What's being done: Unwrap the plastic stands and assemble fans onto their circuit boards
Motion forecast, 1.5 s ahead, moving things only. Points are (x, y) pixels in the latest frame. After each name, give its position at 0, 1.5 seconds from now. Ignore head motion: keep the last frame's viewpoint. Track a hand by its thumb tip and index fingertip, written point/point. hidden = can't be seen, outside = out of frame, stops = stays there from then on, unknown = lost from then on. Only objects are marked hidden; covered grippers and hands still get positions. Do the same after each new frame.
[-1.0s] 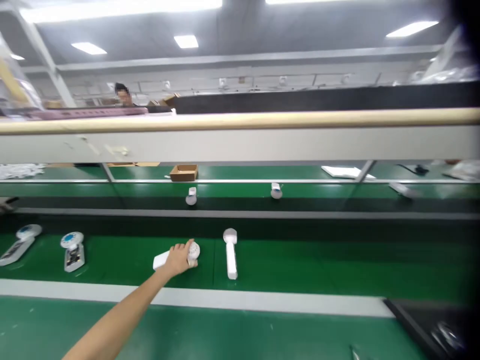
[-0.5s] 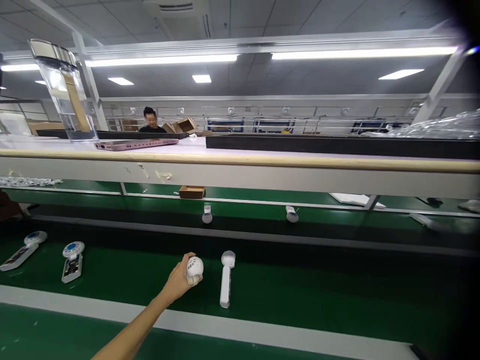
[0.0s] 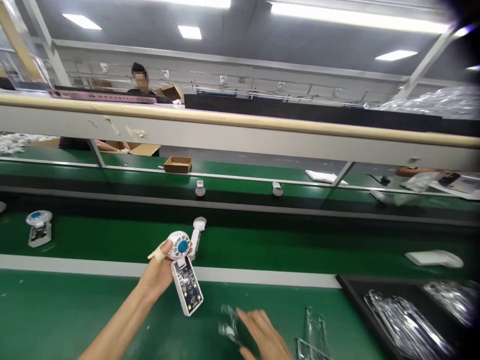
white handheld fan: (184, 270) (218, 264)
clear plastic stand: (229, 325) (231, 277)
left hand: (174, 240)/(179, 239) (222, 251)/(223, 251)
right hand: (242, 330)/(234, 297) (244, 265)/(235, 275)

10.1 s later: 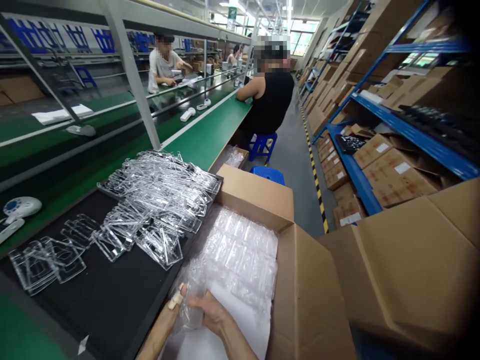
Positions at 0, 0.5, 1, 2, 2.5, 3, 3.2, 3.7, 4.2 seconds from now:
bundle of wrapped clear stands: (191, 300) (198, 339) outside outside outside hidden hidden outside outside
left hand: (189, 288)/(190, 290) (174, 331)/(182, 311) unknown
right hand: (188, 305)/(184, 290) outside/(177, 355) unknown

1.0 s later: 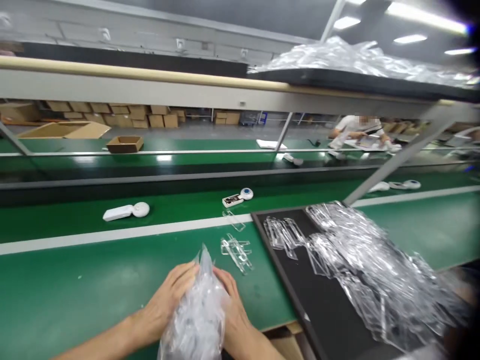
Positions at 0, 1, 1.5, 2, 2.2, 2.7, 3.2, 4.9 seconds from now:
bundle of wrapped clear stands: (197, 315) (167, 282) (161, 285) (153, 293) (153, 291) (159, 276) stops
clear plastic stand: hidden hidden hidden hidden hidden hidden outside (76, 256)
clear plastic wrapper: hidden hidden hidden (143, 276) (144, 273) (83, 280) outside hidden
left hand: (186, 303)/(198, 278) (126, 297)/(148, 278) (143, 256)/(153, 243) (147, 255)/(165, 249) (149, 254)/(159, 254) (81, 258)/(88, 258) outside unknown
right hand: (209, 300)/(202, 284) (179, 238)/(185, 233) (168, 246)/(170, 241) (156, 260)/(158, 262) (161, 258)/(161, 259) (103, 274)/(89, 278) (32, 271)/(20, 282) (87, 260)/(92, 257)

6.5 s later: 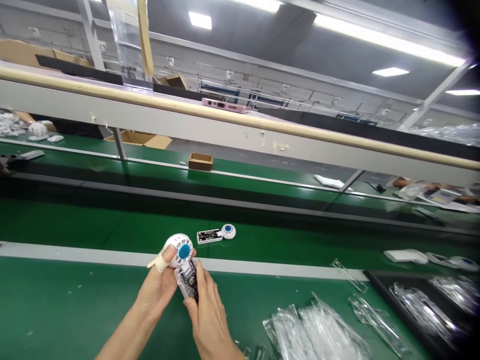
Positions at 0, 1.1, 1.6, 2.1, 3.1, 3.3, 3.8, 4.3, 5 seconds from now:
white handheld fan: (184, 265) (173, 290) (140, 217) (115, 225) (115, 225) (115, 225) hidden hidden hidden
white handheld fan: (216, 235) (216, 235) (216, 235) (193, 233) (235, 272) (236, 278) (223, 253) (209, 236) (209, 236)
bundle of wrapped clear stands: (313, 334) (313, 334) (313, 334) (313, 334) (313, 334) (313, 334) (313, 334) outside outside
clear plastic stand: (188, 281) (219, 277) (151, 226) (117, 232) (117, 232) (117, 232) hidden hidden hidden
clear plastic stand: hidden outside outside (238, 336) (235, 285) (242, 292) (229, 267) (212, 245) (212, 245)
right hand: (192, 295)/(199, 261) (230, 259)/(215, 279) outside/(229, 354) (241, 337)/(237, 325) (227, 296)/(228, 266) (243, 279)/(232, 276) (263, 288)/(252, 294) (315, 352)/(300, 303) (306, 334)/(295, 318)

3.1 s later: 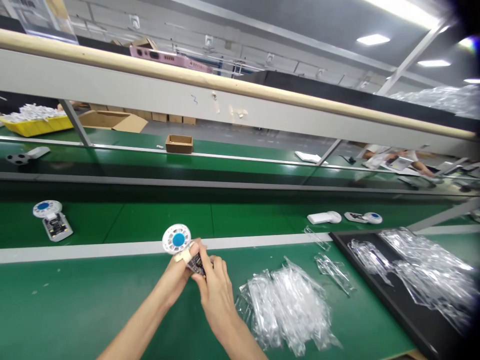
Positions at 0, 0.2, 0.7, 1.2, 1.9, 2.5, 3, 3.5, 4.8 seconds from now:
white handheld fan: (187, 253) (192, 258) (194, 234) (181, 220) stops
bundle of wrapped clear stands: (287, 308) (287, 308) (287, 308) (288, 312) (303, 316) (316, 315) (325, 322) (327, 319) (340, 322)
clear plastic stand: (198, 264) (206, 269) (202, 246) (183, 228) stops
clear plastic stand: hidden hidden hidden hidden (278, 322) (266, 292) (251, 286) (259, 299) (288, 325)
clear plastic wrapper: hidden hidden hidden hidden (277, 319) (268, 287) (268, 283) (271, 284) (287, 281)
left hand: (196, 242)/(200, 241) (202, 251)/(199, 247) (197, 227)/(194, 229) unknown
right hand: (199, 273)/(200, 246) (216, 255)/(207, 254) (237, 260)/(228, 266) (282, 304)/(272, 267) (276, 291)/(268, 279) (287, 277)/(284, 282) (291, 282)/(296, 289) (301, 275)/(301, 281) (275, 269)/(284, 270)

